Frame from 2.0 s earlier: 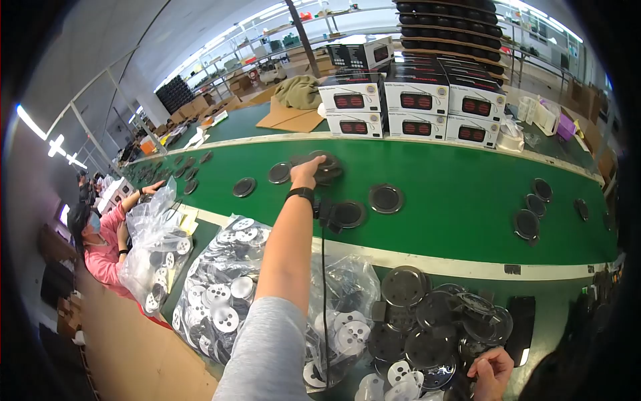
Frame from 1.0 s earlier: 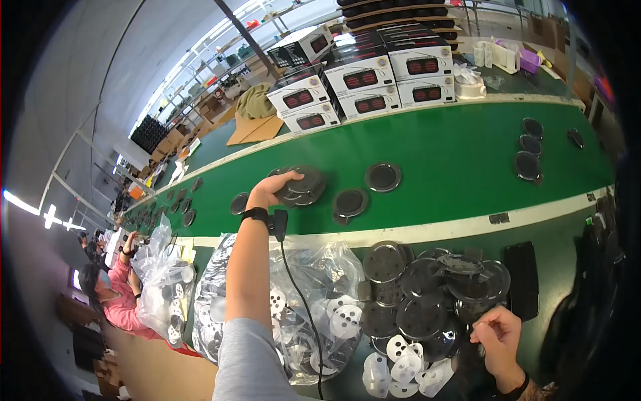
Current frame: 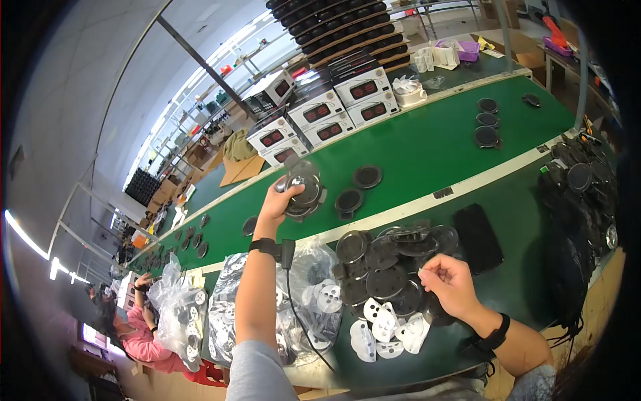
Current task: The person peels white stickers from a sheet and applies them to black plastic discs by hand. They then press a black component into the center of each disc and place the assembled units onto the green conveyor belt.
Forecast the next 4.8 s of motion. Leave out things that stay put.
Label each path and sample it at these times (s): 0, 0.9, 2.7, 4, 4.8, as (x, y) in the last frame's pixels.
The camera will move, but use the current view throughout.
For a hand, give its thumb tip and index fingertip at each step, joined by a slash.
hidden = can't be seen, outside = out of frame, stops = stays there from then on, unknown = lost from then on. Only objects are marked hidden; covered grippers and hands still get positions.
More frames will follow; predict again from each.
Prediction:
stack of black plastic discs: (301, 190) (510, 259) hidden hidden hidden
left hand: (302, 189)/(299, 177) (363, 302)/(371, 269) unknown
right hand: (421, 277)/(422, 275) (511, 287)/(533, 192) unknown

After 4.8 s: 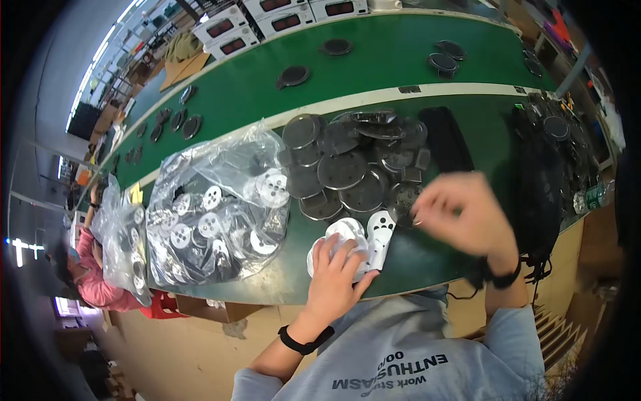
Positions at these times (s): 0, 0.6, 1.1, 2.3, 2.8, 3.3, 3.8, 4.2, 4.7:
bunch of white sticker backing papers: (353, 244) (350, 267) (285, 269) (200, 300) hidden hidden hidden hidden hidden
left hand: (373, 276)/(363, 255) (353, 281)/(352, 249) (282, 263)/(276, 262) (224, 295)/(224, 295) (187, 309)/(189, 304) (217, 147)/(220, 144) (274, 139)/(277, 144) stops
right hand: (428, 212)/(425, 197) (365, 277)/(355, 259) (370, 266)/(367, 253) (389, 261)/(376, 236) (354, 274)/(355, 273) (330, 275)/(330, 255) (249, 57)/(252, 51) (252, 67)/(255, 54) (232, 80)/(228, 70)

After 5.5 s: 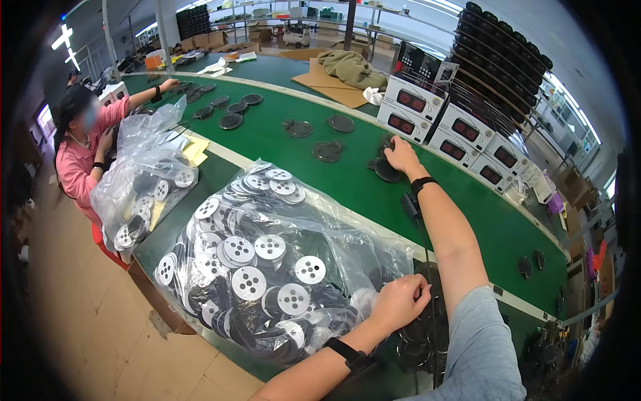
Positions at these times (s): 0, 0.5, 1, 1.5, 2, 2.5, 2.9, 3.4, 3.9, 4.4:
stack of black plastic discs: (387, 152) (406, 146) (349, 154) (364, 148) (351, 141) (352, 145) (382, 135) (436, 264) (428, 298) (427, 297)
black plastic disc: (340, 123) (340, 123) (340, 123) (340, 123) (340, 123) (340, 123) (340, 123) (340, 123) (340, 123) (433, 173)
left hand: (427, 289)/(421, 289) (426, 288)/(420, 289) (426, 289)/(420, 290) (426, 289)/(420, 289) (421, 282)/(415, 277) (422, 284)/(415, 281) (422, 280)/(417, 280) (370, 252)/(381, 254) (421, 277)/(419, 270) (422, 279)/(418, 274)
right hand: (387, 152)/(394, 140) (401, 153)/(411, 140) (359, 161)/(349, 138) (364, 166)/(359, 140) (350, 149)/(349, 125) (353, 162)/(356, 129) (381, 148)/(383, 125) (445, 269)/(428, 248) (429, 191)/(435, 177) (428, 180)/(431, 168)

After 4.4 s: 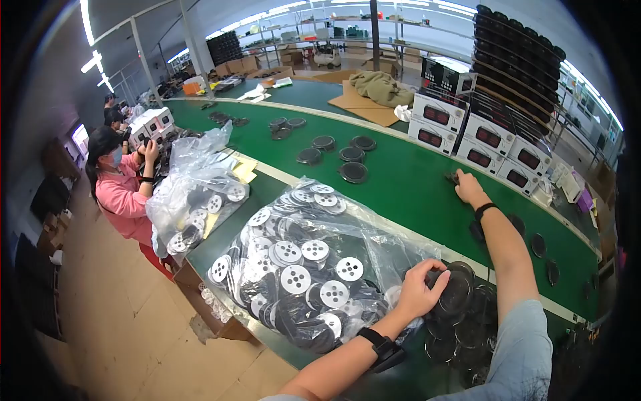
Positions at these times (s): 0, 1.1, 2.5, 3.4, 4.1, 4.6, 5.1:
stack of black plastic discs: (451, 291) (454, 297) (470, 311) stops
black plastic disc: (453, 179) (525, 381) hidden hidden hidden hidden hidden
black plastic disc: (296, 122) (296, 122) (296, 122) (444, 182) (541, 328) hidden hidden
small stack of black plastic discs: hidden hidden hidden hidden hidden (374, 159) (390, 172)
left hand: (446, 274)/(443, 269) (432, 263)/(436, 265) (390, 174)/(376, 156) (425, 163)/(425, 157) (497, 308)/(506, 298) (376, 191)/(368, 175) (392, 185)/(385, 166)
right hand: (457, 188)/(458, 177) (486, 342)/(485, 327) (408, 382)/(408, 377) (407, 384)/(410, 382) (407, 385)/(408, 383) (406, 385)/(405, 381) (410, 375)/(410, 371)

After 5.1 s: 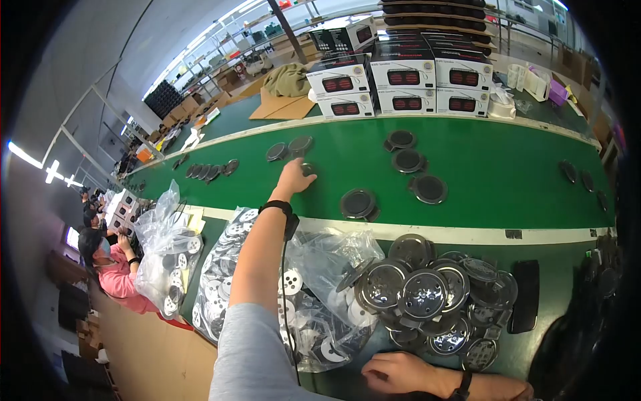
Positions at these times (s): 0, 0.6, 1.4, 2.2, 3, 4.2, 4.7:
small stack of black plastic discs: (306, 168) (288, 153) (337, 159) (333, 143) (373, 169) (572, 292) (572, 292)
black plastic disc: (231, 167) (231, 167) (231, 167) (231, 167) (231, 167) (231, 167) (314, 164)
left hand: (315, 179)/(304, 163) (301, 144)/(299, 131) (339, 171)/(339, 150) (343, 149)/(333, 135) (388, 178)/(370, 154) (578, 309)/(596, 274) (336, 186)/(324, 165)

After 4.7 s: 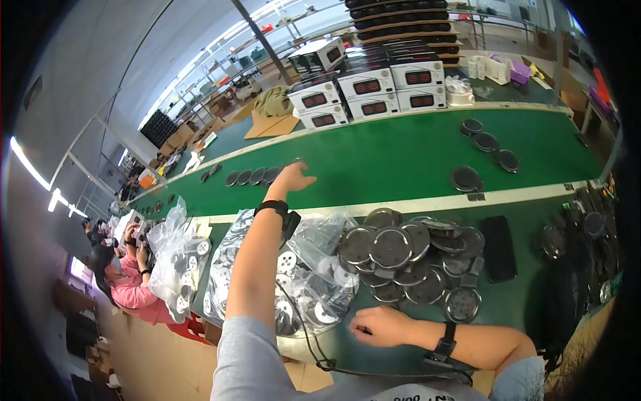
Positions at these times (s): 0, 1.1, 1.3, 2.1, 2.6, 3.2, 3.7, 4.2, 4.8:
black plastic disc: (298, 165) (341, 176) (340, 162) (534, 272) stops
round white sticker with holes: hidden hidden hidden hidden hidden (299, 264) (406, 293) (401, 301) (403, 298)
left hand: (317, 180)/(307, 165) (345, 188)/(336, 168) (347, 173)/(330, 152) (521, 300)/(549, 262) (273, 271)/(274, 266) (294, 261)/(290, 260) (395, 306)/(398, 297) (397, 313)/(398, 306) (400, 311)/(400, 307)
right hand: (358, 335)/(361, 332) (356, 332)/(355, 329) (356, 333)/(354, 328) (358, 331)/(357, 330) (358, 335)/(359, 332) (356, 329)/(356, 327) (407, 313)/(410, 305) (405, 312)/(404, 306) (409, 311)/(409, 305)

